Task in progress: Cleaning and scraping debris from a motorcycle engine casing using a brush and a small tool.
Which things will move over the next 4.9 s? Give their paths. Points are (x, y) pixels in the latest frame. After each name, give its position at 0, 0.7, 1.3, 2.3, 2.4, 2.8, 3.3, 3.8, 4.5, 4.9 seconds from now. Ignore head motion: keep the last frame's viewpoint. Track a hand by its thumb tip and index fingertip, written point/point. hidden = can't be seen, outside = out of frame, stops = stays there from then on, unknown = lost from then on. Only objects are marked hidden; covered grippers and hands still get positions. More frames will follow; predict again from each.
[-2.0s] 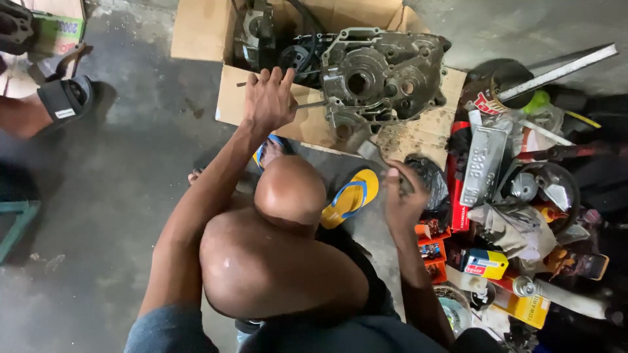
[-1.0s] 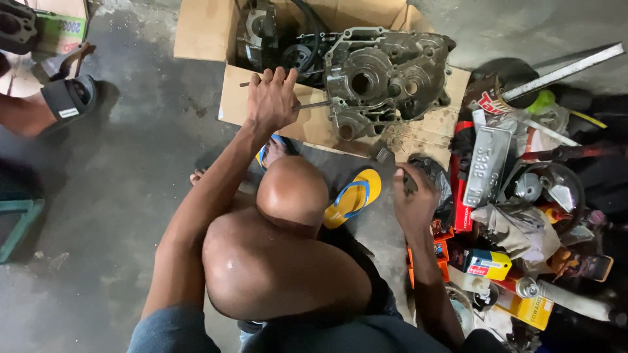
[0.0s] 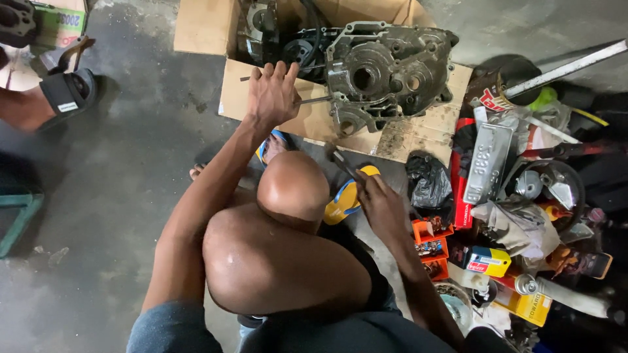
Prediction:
flat paintbrush: (347, 169) (332, 145) (332, 139) (369, 160) (382, 155) (373, 158) (352, 167) (360, 164) (361, 171) (349, 173)
right hand: (358, 190)/(359, 172) (335, 173)/(337, 150) (332, 171)/(329, 148) (387, 189)/(371, 172) (396, 187)/(384, 167) (377, 194)/(385, 168) (354, 198)/(357, 180) (359, 187)/(367, 167) (363, 195)/(368, 175) (362, 189)/(356, 178)

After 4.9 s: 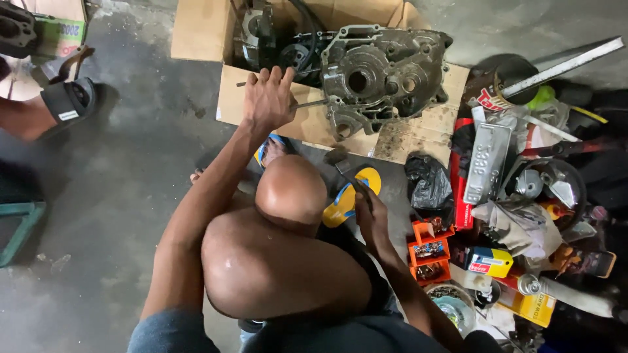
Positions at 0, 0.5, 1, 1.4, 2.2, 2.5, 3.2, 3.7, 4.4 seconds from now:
flat paintbrush: (348, 176) (350, 165) (363, 155) (359, 163) (325, 152) (323, 138) (342, 159) (376, 156) (366, 159)
right hand: (361, 192)/(356, 181) (359, 187)/(354, 172) (364, 181)/(370, 161) (362, 197)/(366, 173) (338, 183)/(329, 170) (328, 161)/(328, 145) (353, 177)/(351, 174) (387, 186)/(382, 170) (364, 193)/(380, 169)

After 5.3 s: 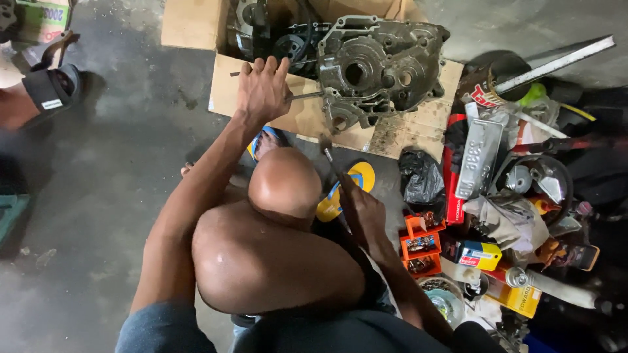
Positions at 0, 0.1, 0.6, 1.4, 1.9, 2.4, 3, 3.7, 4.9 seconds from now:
flat paintbrush: (334, 165) (333, 163) (343, 145) (378, 151) (365, 152) (347, 162) (336, 150) (362, 153) (330, 163)
right hand: (340, 198)/(346, 176) (342, 190)/(346, 170) (353, 162)/(359, 155) (389, 171)/(395, 161) (369, 181)/(376, 168) (351, 191)/(356, 176) (346, 172)/(351, 161) (377, 174)/(386, 164) (343, 190)/(345, 184)

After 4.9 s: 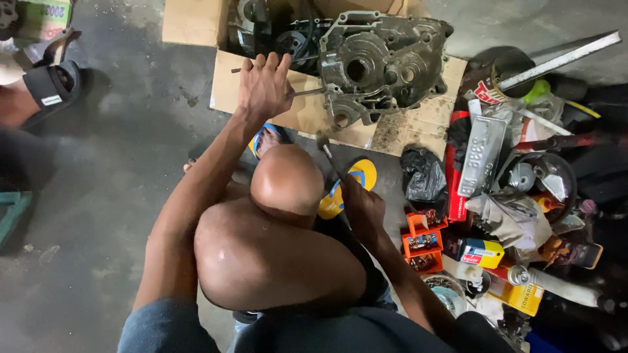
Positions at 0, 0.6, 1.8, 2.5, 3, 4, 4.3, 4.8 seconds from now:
flat paintbrush: (332, 160) (327, 138) (363, 152) (349, 154) (328, 151) (351, 155) (325, 152) (335, 136)
right hand: (344, 186)/(347, 180) (333, 160)/(335, 151) (373, 177)/(379, 168) (361, 184)/(365, 185) (336, 180)/(340, 170) (355, 188)/(359, 178) (336, 179)/(338, 172) (342, 159)/(346, 159)

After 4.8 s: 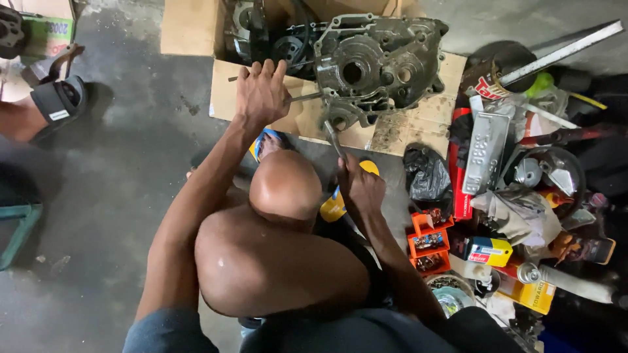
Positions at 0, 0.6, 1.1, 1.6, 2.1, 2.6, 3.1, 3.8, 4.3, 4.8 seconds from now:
flat paintbrush: (335, 140) (372, 149) (374, 145) (406, 143) (422, 125) (455, 126) (402, 142) (417, 134) (419, 124) (377, 108)
right hand: (342, 163)/(346, 163) (382, 165)/(386, 158) (387, 162)/(392, 162) (418, 165)/(423, 164) (437, 138)/(439, 142) (461, 138)/(465, 145) (426, 149)/(415, 150) (437, 142)/(423, 151) (451, 127)/(431, 139) (403, 105)/(389, 108)

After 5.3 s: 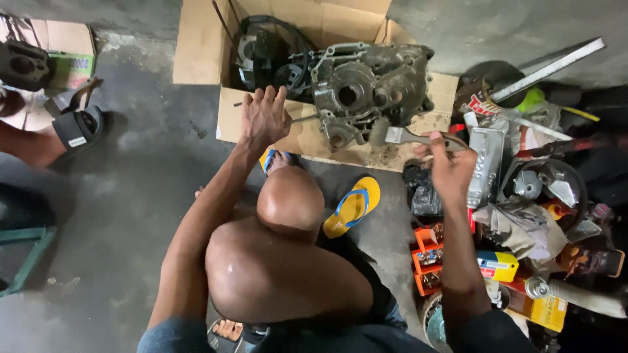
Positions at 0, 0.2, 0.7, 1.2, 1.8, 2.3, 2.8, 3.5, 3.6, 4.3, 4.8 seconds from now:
flat paintbrush: (408, 137) (444, 126) (492, 103) (427, 87) (419, 82) (415, 83) (427, 80) (425, 75) (425, 73) (412, 63) (417, 72)
right hand: (435, 136)/(422, 142) (469, 127)/(458, 132) (500, 106)/(490, 116) (436, 75)/(431, 84) (415, 72)/(411, 84) (422, 74)/(418, 85) (441, 69)/(441, 71) (435, 51)/(436, 62) (431, 46)/(435, 66) (409, 41)/(439, 52) (422, 66)/(419, 65)

